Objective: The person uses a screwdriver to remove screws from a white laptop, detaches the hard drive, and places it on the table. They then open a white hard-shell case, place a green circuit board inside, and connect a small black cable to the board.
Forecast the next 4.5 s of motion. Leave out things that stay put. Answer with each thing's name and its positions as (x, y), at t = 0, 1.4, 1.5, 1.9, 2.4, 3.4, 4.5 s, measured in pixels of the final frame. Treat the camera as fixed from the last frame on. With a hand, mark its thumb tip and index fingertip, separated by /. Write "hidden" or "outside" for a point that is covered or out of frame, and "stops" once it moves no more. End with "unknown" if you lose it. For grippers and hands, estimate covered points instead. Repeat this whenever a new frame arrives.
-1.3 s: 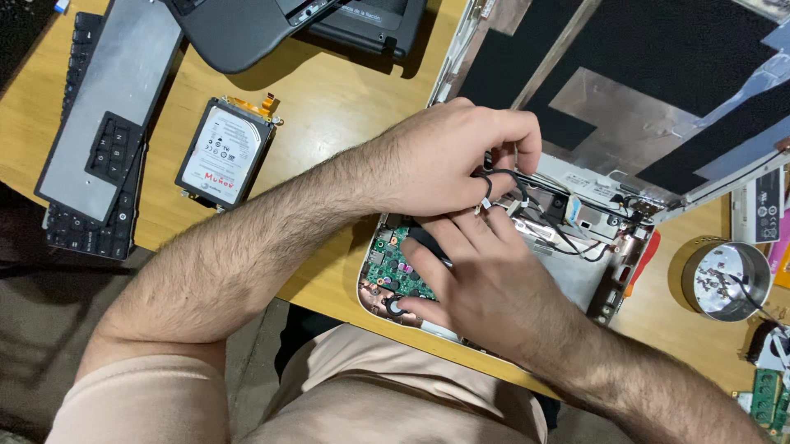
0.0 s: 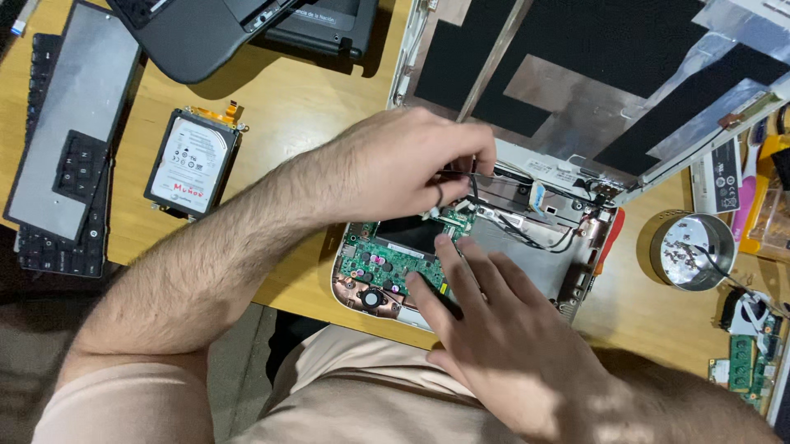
orange-handled screwdriver: (610, 242) (610, 242) (610, 242) (629, 257) (658, 308) (619, 345) (676, 332)
round metal screw tin: (693, 252) (693, 252) (693, 252) (693, 252) (693, 252) (649, 292) (619, 306)
black laptop cable with white connector: (441, 195) (411, 189) stops
loose black wire lead: (723, 275) (723, 275) (723, 275) (723, 275) (723, 275) (673, 312) (674, 299)
left hand: (460, 188)/(485, 171) (359, 213)/(361, 163) (353, 208)/(355, 162) (350, 201)/(358, 163) (350, 197)/(357, 163) (400, 294)/(378, 214) (420, 334)/(405, 223)
right hand: (429, 362)/(413, 275) (609, 291)/(614, 279) (611, 286)/(620, 266) (609, 277)/(618, 273) (676, 337)/(705, 292) (608, 325)/(615, 319) (671, 310)/(680, 300)

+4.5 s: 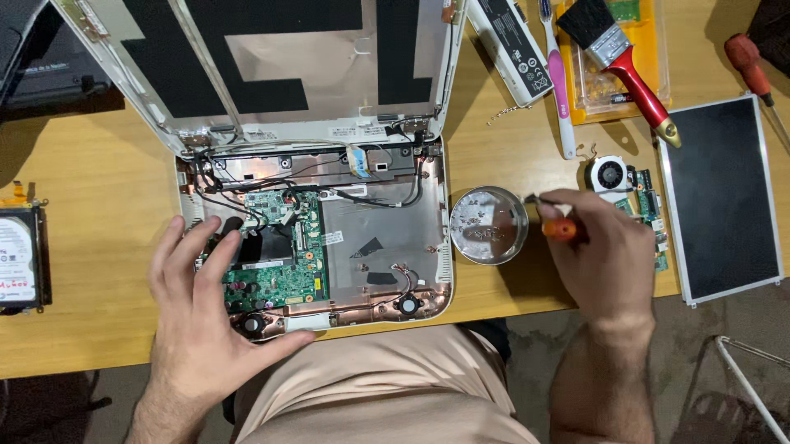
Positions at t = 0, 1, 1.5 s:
orange-handled screwdriver: (558, 229) (595, 233) (596, 227)
left hand: (314, 334)/(235, 238) (311, 330)/(265, 278) (316, 331)/(265, 282)
right hand: (545, 211)/(550, 199) (631, 229)/(598, 209) (564, 212)/(568, 206)

